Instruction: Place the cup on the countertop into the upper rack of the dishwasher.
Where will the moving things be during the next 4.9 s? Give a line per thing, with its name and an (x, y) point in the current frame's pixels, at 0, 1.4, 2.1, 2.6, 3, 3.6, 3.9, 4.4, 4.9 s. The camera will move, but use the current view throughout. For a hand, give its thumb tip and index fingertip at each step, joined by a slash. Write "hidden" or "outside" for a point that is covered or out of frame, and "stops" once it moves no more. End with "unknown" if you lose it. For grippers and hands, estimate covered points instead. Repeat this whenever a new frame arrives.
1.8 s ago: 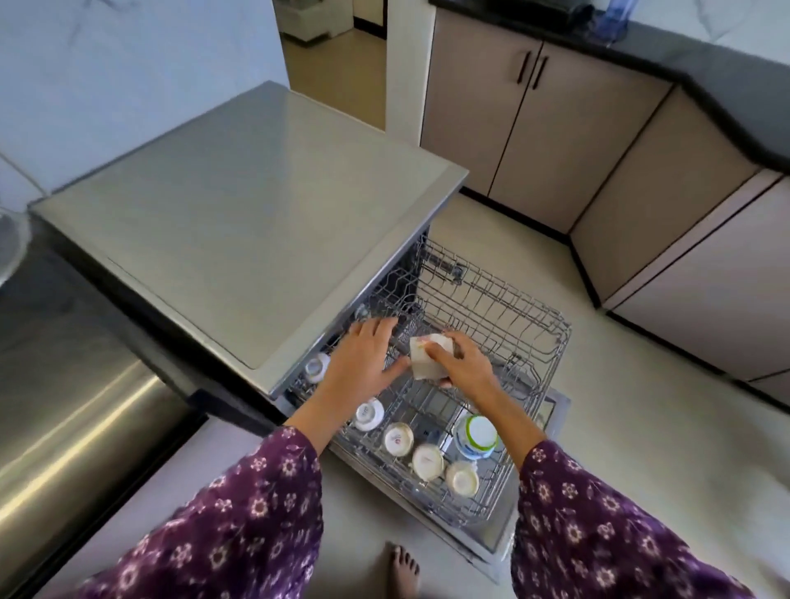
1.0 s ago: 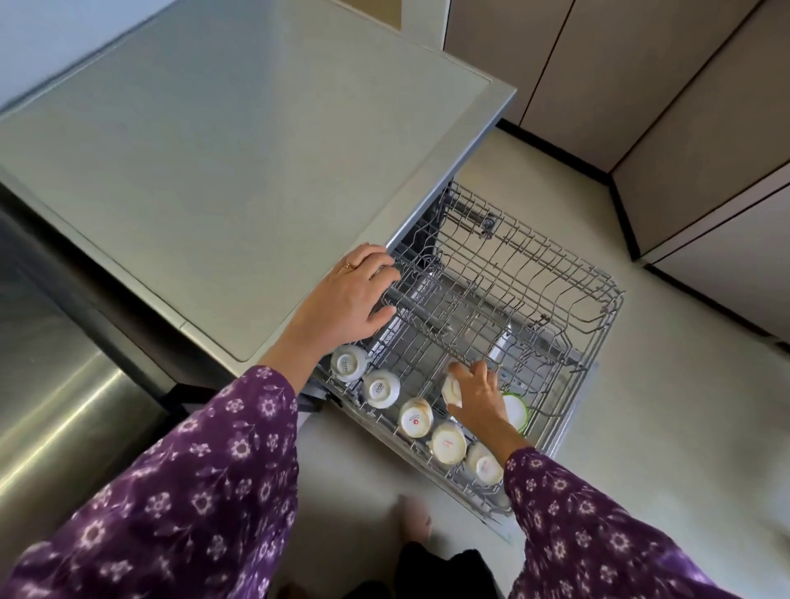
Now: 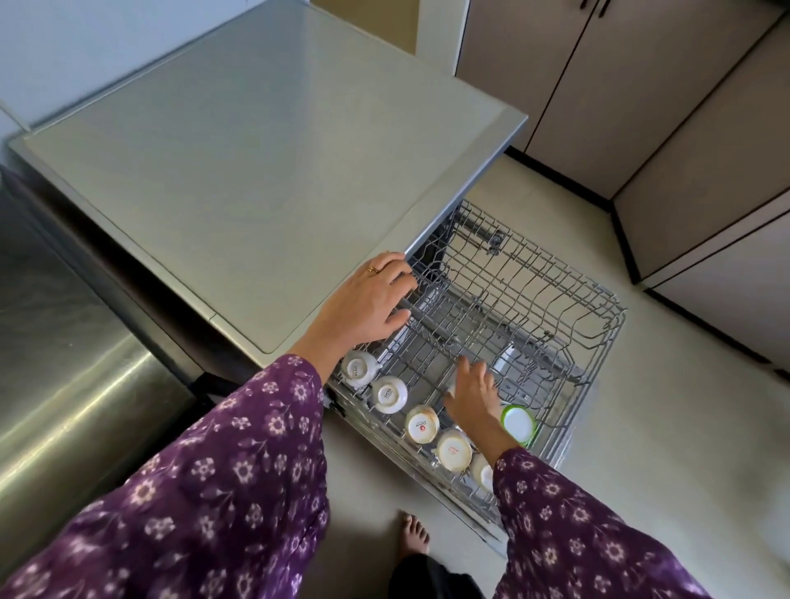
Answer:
red floral mug: hidden hidden hidden hidden hidden outside (110, 428) (451, 335) (430, 354)

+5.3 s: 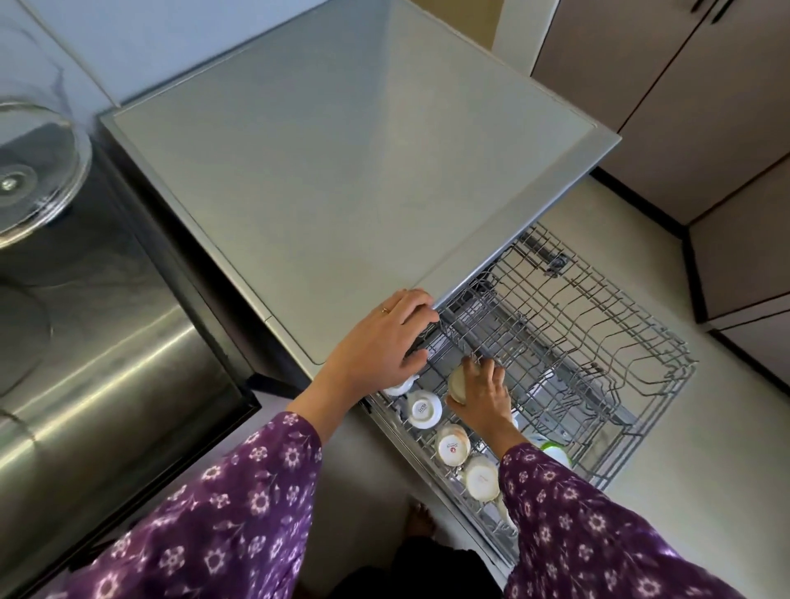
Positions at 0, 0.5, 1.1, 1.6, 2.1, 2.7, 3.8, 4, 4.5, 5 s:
red floral mug: (463, 384) (469, 383) (444, 366) (447, 370) (444, 364) (456, 353) (441, 361) stops
right hand: (447, 401)/(466, 359) (449, 400)/(476, 359) (430, 382)/(447, 340) (432, 386)/(452, 347) (433, 379)/(448, 339) (442, 371)/(459, 329) (429, 380)/(443, 339) (428, 379)/(439, 339) (429, 381)/(439, 329) (434, 375)/(443, 331)

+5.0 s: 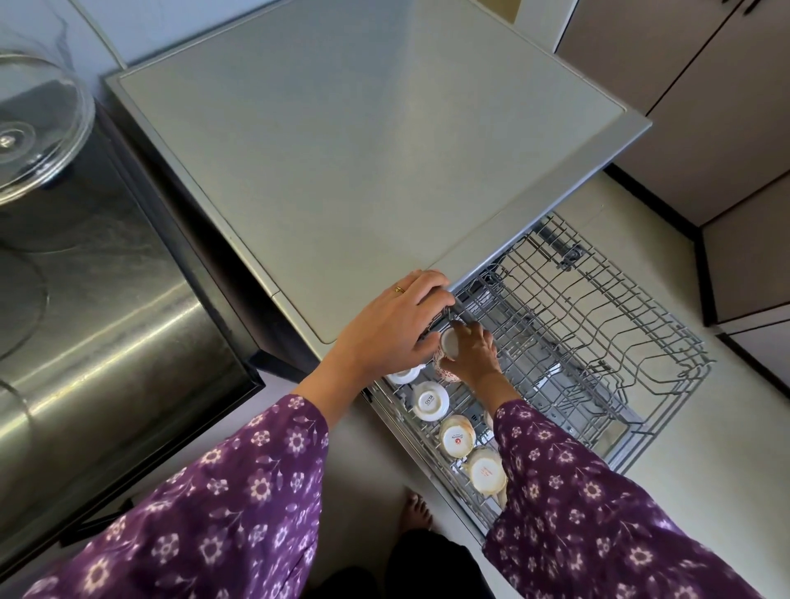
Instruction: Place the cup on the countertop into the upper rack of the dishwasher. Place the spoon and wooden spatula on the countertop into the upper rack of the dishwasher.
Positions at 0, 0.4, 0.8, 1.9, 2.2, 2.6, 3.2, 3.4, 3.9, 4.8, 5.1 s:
short steel serving spoon: hidden hidden hidden outside outside outside outside outside outside (563, 302) (548, 329)
left hand: (435, 328)/(447, 300) (435, 329)/(448, 300) (440, 328)/(449, 302) outside outside outside outside outside outside (404, 361)/(413, 332) (447, 311)/(459, 276)
right hand: (441, 363)/(452, 319) (443, 370)/(451, 319) (451, 355)/(466, 318) outside outside outside outside outside outside (582, 339)/(572, 352) (562, 358)/(560, 356)

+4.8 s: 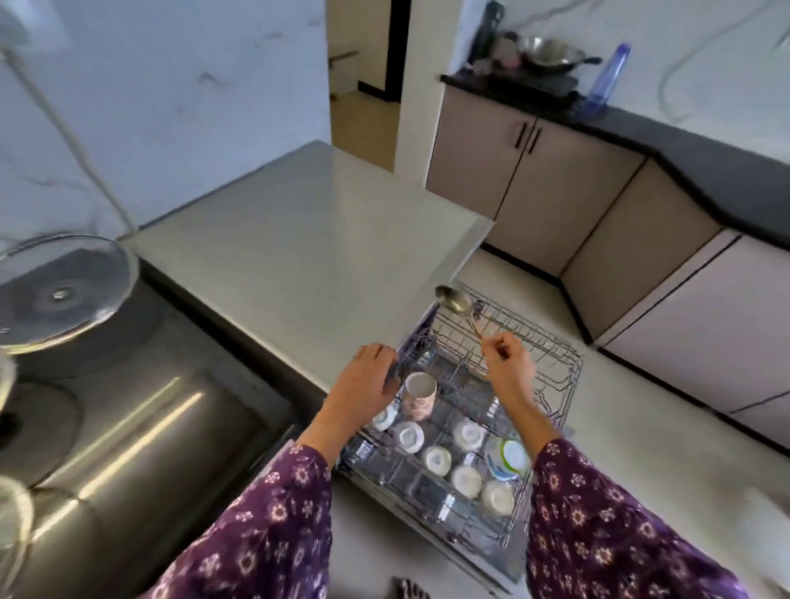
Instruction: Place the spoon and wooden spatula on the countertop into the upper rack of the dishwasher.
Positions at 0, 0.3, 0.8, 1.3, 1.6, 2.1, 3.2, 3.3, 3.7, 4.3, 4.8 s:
short steel serving spoon: (469, 316) (472, 352) (428, 358) stops
long steel serving spoon: outside outside outside outside outside outside outside outside outside outside (391, 299)
left hand: (393, 378)/(394, 360) (408, 350)/(410, 326) (407, 338)/(414, 320) (408, 338)/(413, 322) (365, 356)/(362, 335) outside outside outside outside outside (348, 415)/(342, 399)
right hand: (488, 340)/(485, 349) (488, 370)/(487, 370) (445, 367)/(442, 368) (448, 364)/(448, 361) (433, 332)/(431, 329) outside outside outside outside outside (433, 342)/(430, 320)

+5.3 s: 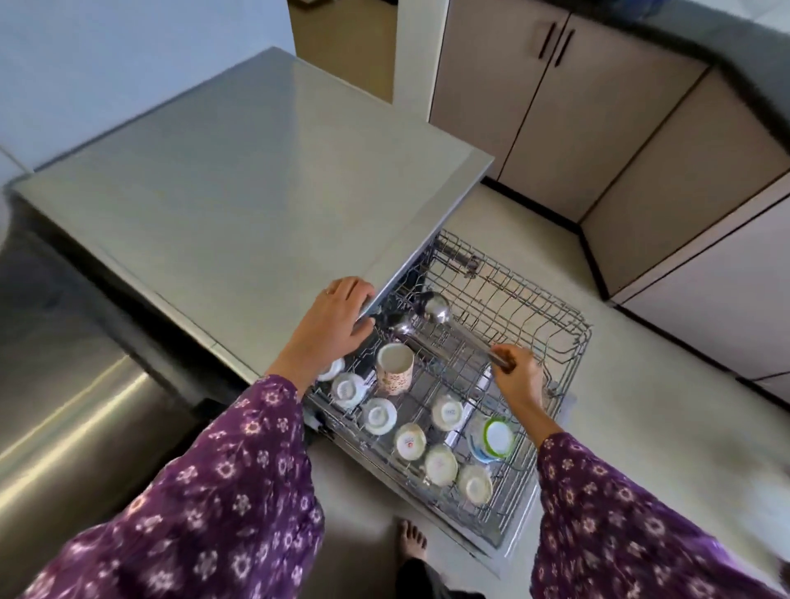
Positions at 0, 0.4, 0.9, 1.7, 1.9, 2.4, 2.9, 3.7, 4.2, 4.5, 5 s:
long steel serving spoon: (467, 333) (452, 351) (453, 364) hidden hidden hidden hidden hidden hidden hidden (459, 372)
wooden spatula spoon: outside outside outside outside outside outside outside outside outside (116, 242) (523, 296)
left hand: (372, 320)/(371, 299) (366, 314)/(368, 293) (366, 314)/(368, 297) (232, 378)/(223, 347) (7, 496)/(0, 458) outside outside outside outside (106, 582)/(113, 557) (367, 369)/(371, 348)
right hand: (491, 366)/(492, 351) (480, 379)/(479, 364) (477, 397)/(478, 384) (336, 320)/(339, 315) (46, 365)/(41, 363) outside outside outside outside (144, 366)/(157, 336) (554, 361)/(549, 364)

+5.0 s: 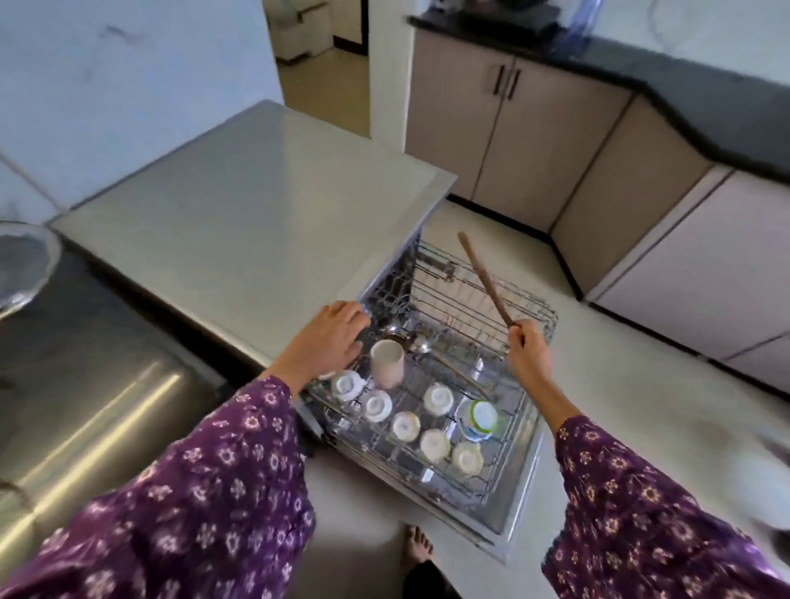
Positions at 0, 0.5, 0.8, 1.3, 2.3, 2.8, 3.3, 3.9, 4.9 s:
wooden spatula spoon: (486, 282) (458, 347) (447, 322) (429, 322) (458, 371) (460, 370) (461, 372) (447, 361) (479, 380)
left hand: (359, 343)/(361, 328) (366, 312)/(370, 301) stops
right hand: (514, 329)/(511, 333) (484, 367)/(485, 367) (473, 339)/(475, 336) (454, 334)/(456, 331) (486, 391)/(484, 384) (461, 364)/(458, 368) (460, 375)/(459, 368) (447, 361)/(442, 356) (474, 384)/(474, 377)

